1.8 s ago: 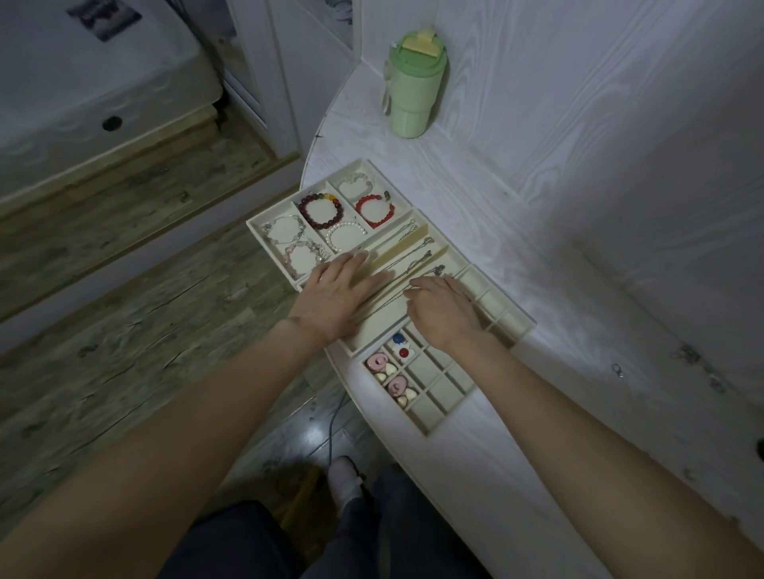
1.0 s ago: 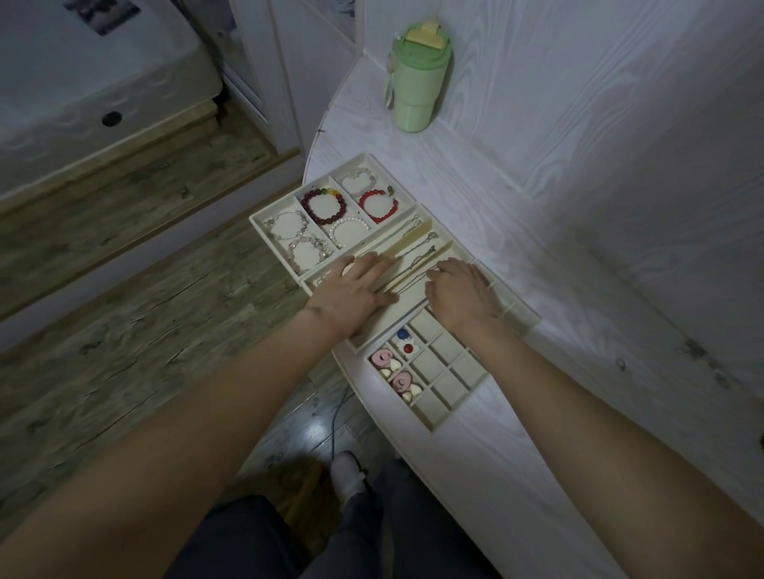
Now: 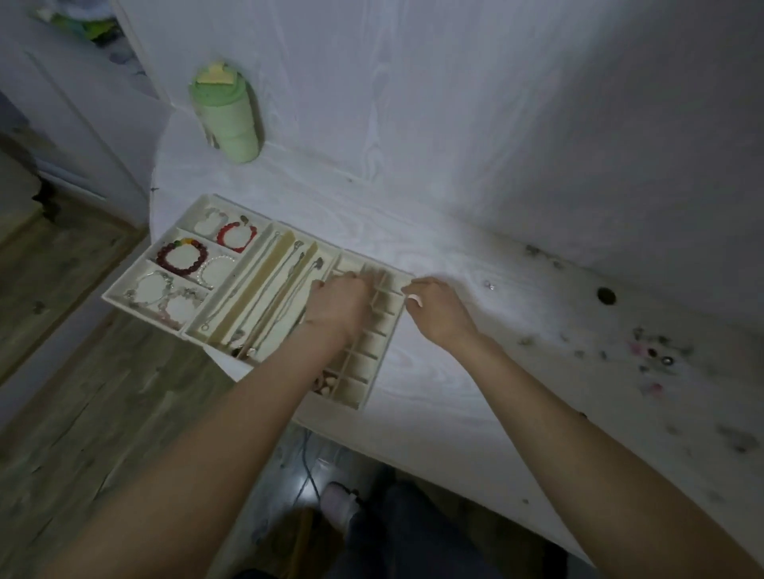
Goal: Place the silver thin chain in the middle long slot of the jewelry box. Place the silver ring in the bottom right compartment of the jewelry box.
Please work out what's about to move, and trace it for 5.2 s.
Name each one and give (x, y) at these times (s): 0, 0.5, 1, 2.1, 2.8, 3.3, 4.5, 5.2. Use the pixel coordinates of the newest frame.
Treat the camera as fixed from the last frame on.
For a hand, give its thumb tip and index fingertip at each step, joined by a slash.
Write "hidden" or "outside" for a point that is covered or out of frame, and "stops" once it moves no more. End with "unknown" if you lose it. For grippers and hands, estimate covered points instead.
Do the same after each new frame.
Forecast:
silver ring: hidden (760, 438) hidden outside (702, 336) (378, 277) hidden hidden
silver ring: hidden (742, 440) (742, 440) (763, 455) (655, 340) (419, 286) (380, 252) (373, 268)
left hand: (356, 298)/(368, 278) (602, 341)/(593, 334) (752, 429)/(763, 397) (760, 436)/(747, 422) (674, 334)/(664, 330) (371, 275)/(373, 276) (329, 272)/(348, 255) (327, 275)/(350, 252)
right hand: (408, 298)/(401, 291) (632, 377)/(622, 362) outside outside (662, 352)/(664, 344) (425, 291)/(419, 285) (382, 249)/(380, 245) (374, 265)/(376, 258)

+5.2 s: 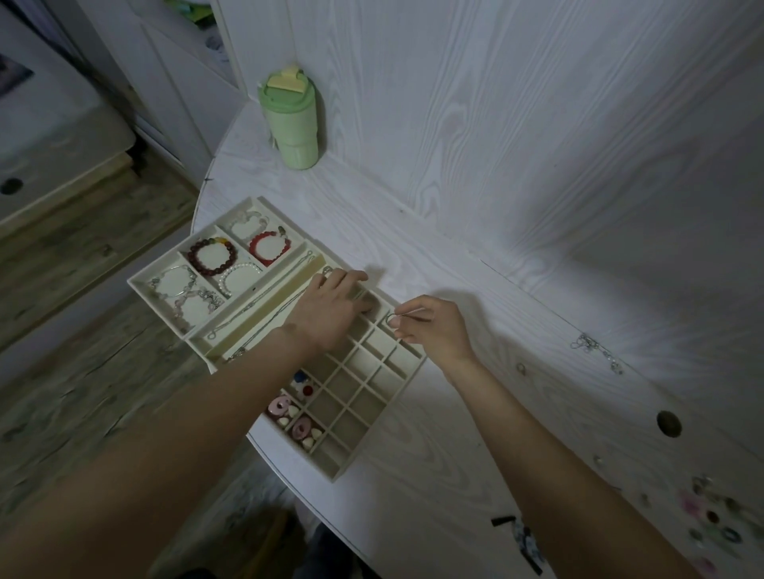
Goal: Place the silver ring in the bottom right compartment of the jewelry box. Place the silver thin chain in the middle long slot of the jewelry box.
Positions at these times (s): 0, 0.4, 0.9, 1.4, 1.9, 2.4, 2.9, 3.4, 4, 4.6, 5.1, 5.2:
silver ring: (393, 320) (368, 305) (363, 306) (366, 307) (366, 307) (374, 311) stops
thin silver chain: (596, 351) (596, 351) (596, 351) (596, 351) (596, 351) (596, 351) (596, 351) (602, 353) (583, 374) (469, 352) (389, 308) (361, 292)
left hand: (341, 316)/(373, 296) (326, 316)/(366, 289) (323, 321)/(355, 295) (327, 322)/(355, 298) (329, 320)/(357, 294) (334, 319)/(359, 290) (433, 305)/(435, 296) (586, 367)/(607, 339) (573, 342)/(575, 342) (468, 308)/(494, 308) (329, 272)/(374, 247) (303, 261)/(339, 239)
right hand: (391, 321)/(395, 316) (383, 306)/(378, 300) (386, 315)/(378, 322) (401, 313)/(373, 307) (398, 317)/(370, 301) (402, 319)/(373, 295) (505, 339)/(489, 317) (615, 386)/(608, 364) (621, 391)/(611, 384) (498, 353)/(473, 348) (415, 348)/(410, 333) (403, 334)/(404, 330)

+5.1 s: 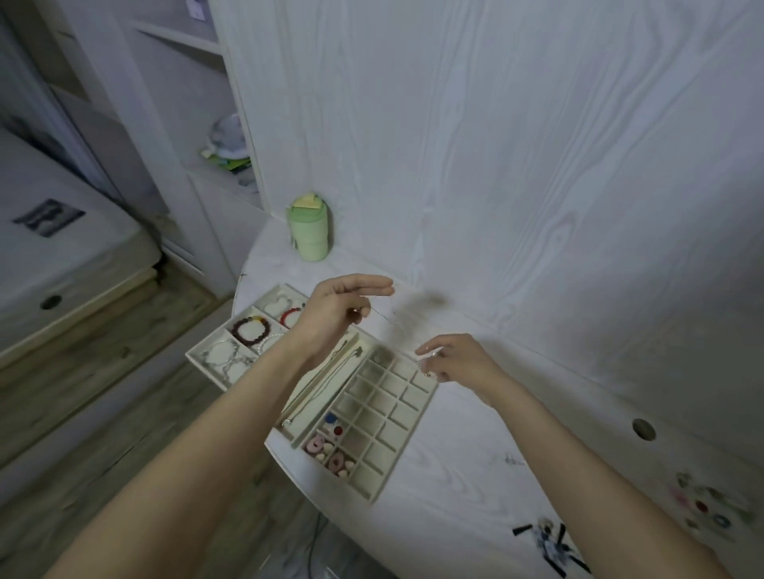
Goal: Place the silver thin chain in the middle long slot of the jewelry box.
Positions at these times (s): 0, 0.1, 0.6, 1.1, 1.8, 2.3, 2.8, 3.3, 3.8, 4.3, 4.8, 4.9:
thin silver chain: (400, 340) (378, 330) (374, 331) (359, 328) (341, 323) (320, 346) (325, 360) (340, 368) stops
left hand: (361, 309)/(390, 288) (343, 305)/(367, 286) (312, 317)/(328, 315) (360, 326)/(372, 295) (308, 320)/(302, 336) (292, 337)/(289, 347) (305, 357)/(301, 363) (304, 373)/(310, 377) (309, 379)/(316, 377) (313, 378)/(320, 380) (310, 384)/(319, 384) (310, 387)/(318, 387)
right hand: (423, 367)/(417, 357) (413, 356)/(413, 352) (392, 309)/(383, 304) (355, 286)/(351, 279) (386, 331)/(369, 320) (357, 351)/(357, 351) (354, 357)/(356, 352) (364, 344)/(357, 353) (370, 344)/(368, 341) (380, 349)/(365, 349) stops

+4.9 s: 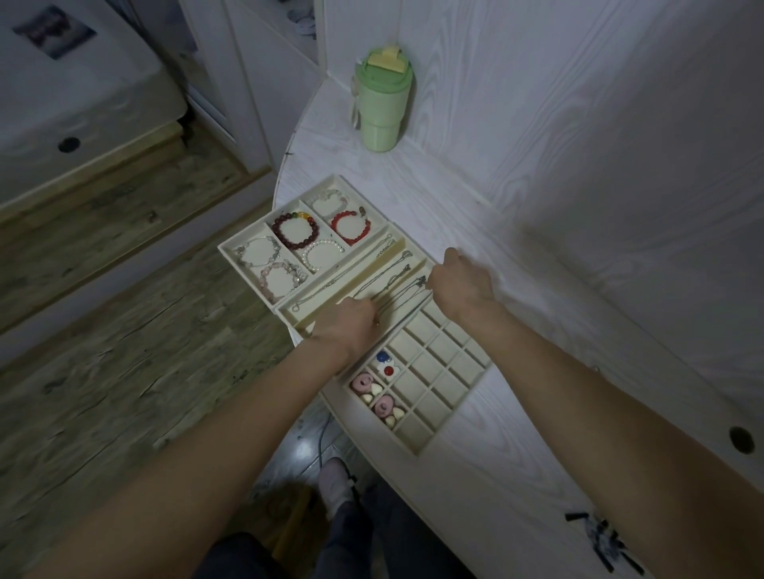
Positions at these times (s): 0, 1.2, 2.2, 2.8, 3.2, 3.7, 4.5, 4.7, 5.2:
thin silver chain: (401, 307) (377, 331) (372, 336) (376, 331) (376, 331) (376, 330) (375, 329) (383, 327) (383, 327)
left hand: (363, 316)/(370, 316) (335, 344)/(345, 341) (330, 362)/(329, 354) (344, 356)/(344, 342) (341, 352)/(340, 343) (336, 355)/(334, 345) (342, 347)/(344, 327) (368, 329)/(366, 319) (556, 394)/(541, 406)
right hand: (454, 284)/(437, 279) (418, 317)/(396, 305) (418, 318)/(401, 307) (429, 308)/(409, 288) (432, 303)/(415, 281) (418, 314)/(401, 286) (414, 318)/(394, 288) (421, 323)/(405, 296) (614, 438)/(593, 408)

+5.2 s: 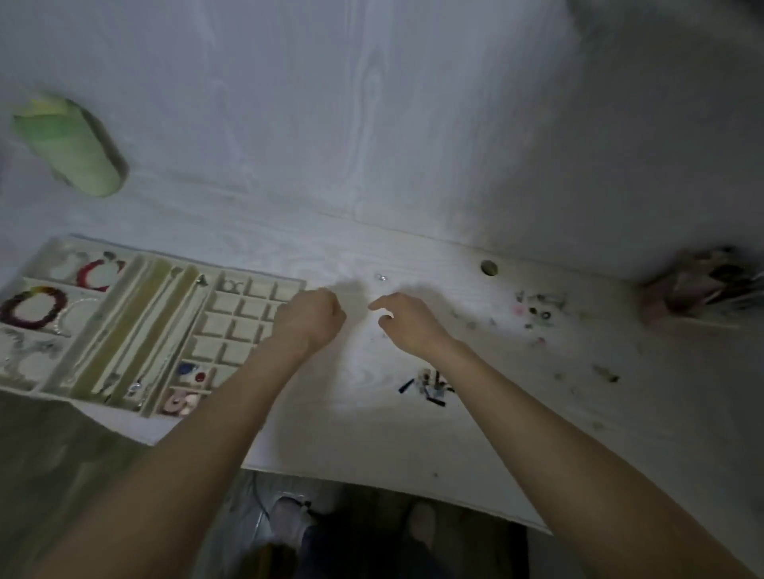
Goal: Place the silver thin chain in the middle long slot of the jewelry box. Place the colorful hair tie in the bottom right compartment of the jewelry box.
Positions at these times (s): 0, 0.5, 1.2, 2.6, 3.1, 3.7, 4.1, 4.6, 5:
white flower hair tie, red center: (532, 312) (532, 312) (543, 313) (527, 286) (491, 284) (379, 330) (303, 339) (220, 365) (188, 377)
flower hair tie, blue center: (546, 315) (570, 315) (597, 315) (585, 322) (574, 323) (426, 337) (334, 346) (217, 386) (177, 395)
left hand: (332, 308)/(329, 324) (524, 319)/(523, 312) (547, 313)/(543, 307) (531, 274)/(553, 277) (501, 286)/(511, 286) (384, 319)/(390, 337) (299, 324)/(294, 356) (211, 351)/(206, 386) (175, 364)/(169, 393)
right hand: (384, 314)/(371, 304) (566, 336)/(556, 314) (570, 321)/(572, 310) (550, 308)/(542, 311) (528, 309)/(532, 318) (392, 324)/(395, 321) (323, 318)/(313, 336) (236, 344)/(235, 367) (199, 373)/(193, 382)

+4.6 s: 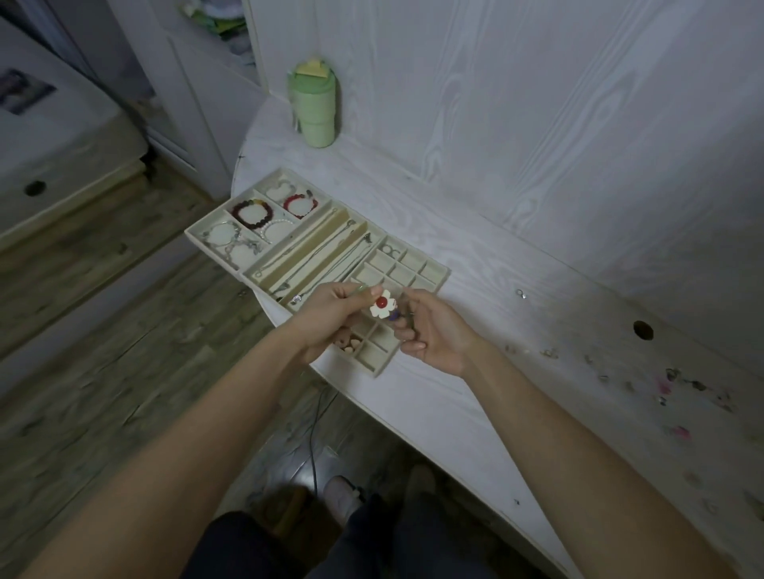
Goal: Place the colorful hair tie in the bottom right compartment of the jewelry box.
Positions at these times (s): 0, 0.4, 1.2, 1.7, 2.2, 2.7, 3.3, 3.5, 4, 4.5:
white flower hair tie, red center: (382, 303) (350, 303) (337, 307) stops
flower hair tie, blue center: (395, 314) (365, 309) (352, 298) (352, 303) stops
left hand: (385, 288)/(376, 313) (350, 288)/(343, 308) (330, 297)/(322, 314) (337, 301)/(329, 311) (311, 314)/(329, 308) (316, 316)/(329, 306) (307, 314)/(333, 298) stops
right hand: (397, 292)/(391, 311) (362, 303)/(352, 309) (346, 302)/(347, 302) (350, 301)/(346, 302) (355, 302)/(351, 299) (346, 301)/(344, 298) (345, 301)/(348, 300) (346, 301)/(350, 300) (352, 300)/(345, 305) (356, 300)/(347, 301)

